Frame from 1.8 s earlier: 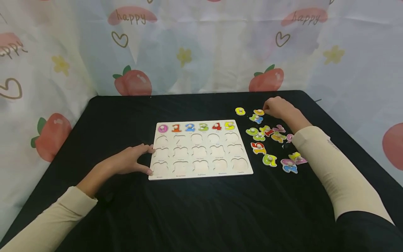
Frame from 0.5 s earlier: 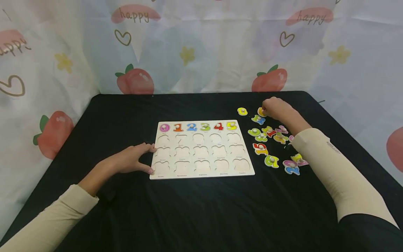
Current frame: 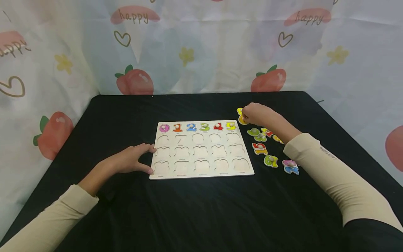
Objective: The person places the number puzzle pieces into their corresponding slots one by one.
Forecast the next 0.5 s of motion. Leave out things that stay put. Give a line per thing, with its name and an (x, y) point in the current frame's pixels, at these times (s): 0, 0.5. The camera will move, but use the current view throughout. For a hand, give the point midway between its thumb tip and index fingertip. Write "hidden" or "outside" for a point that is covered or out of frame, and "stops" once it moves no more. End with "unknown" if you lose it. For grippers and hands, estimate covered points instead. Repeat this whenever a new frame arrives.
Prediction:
orange-yellow number 6 puzzle piece: (243, 120) (225, 129)
right hand: (253, 120) (233, 129)

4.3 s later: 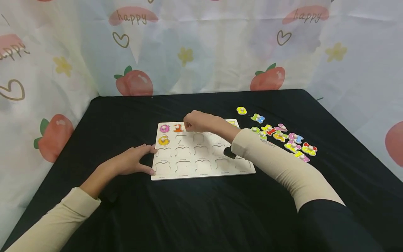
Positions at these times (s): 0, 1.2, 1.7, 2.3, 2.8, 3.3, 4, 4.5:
pink number 7 puzzle piece: (281, 127) (281, 127) (280, 127) (268, 123) (238, 126) (213, 132) (184, 139) (180, 139)
right hand: (194, 131) (279, 119) (291, 129) (276, 123) (247, 126) (222, 132) (194, 137) (188, 138)

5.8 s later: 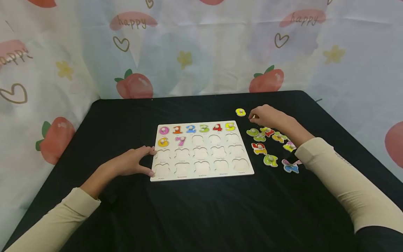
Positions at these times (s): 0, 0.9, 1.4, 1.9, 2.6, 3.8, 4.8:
yellow number 8 puzzle piece: (241, 112) (241, 114) (232, 119) (215, 133) (196, 140) stops

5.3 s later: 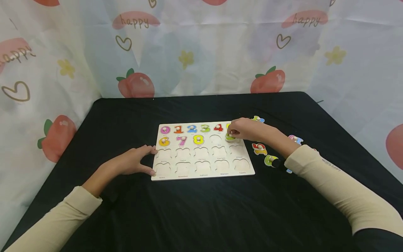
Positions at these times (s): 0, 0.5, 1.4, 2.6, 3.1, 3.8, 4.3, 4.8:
green number 9 puzzle piece: (230, 137) (216, 139) stops
blue and pink number 10 puzzle piece: (295, 139) (295, 139) (295, 139) hidden (273, 135) (242, 139) (233, 139) (233, 139)
right hand: (237, 137) (224, 140) (238, 132) unknown

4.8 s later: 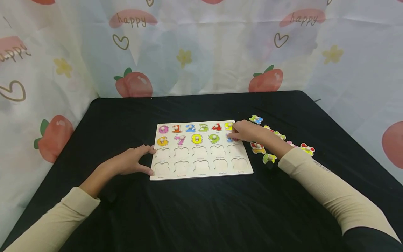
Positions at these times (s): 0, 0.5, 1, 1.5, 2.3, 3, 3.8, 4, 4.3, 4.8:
yellow and red number 11 puzzle piece: (268, 128) (268, 128) (265, 131) (254, 128) (217, 144) (185, 155) (169, 155) (166, 155) (162, 155) (162, 155)
right hand: (239, 137) (262, 123) (273, 132) (263, 127) (227, 142) (196, 153) (176, 154) (172, 153) (170, 154) (169, 154)

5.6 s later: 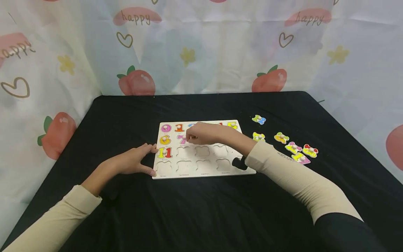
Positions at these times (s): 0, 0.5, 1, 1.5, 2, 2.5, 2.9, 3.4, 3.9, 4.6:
green and blue number 12 puzzle piece: (259, 120) (259, 120) (259, 120) (257, 119) (257, 117) (251, 123) (247, 134) (239, 142) (219, 150) (198, 151)
right hand: (197, 142) (231, 125) (255, 113) (267, 117) (266, 116) (260, 123) (255, 134) (247, 142) (227, 147) (209, 149)

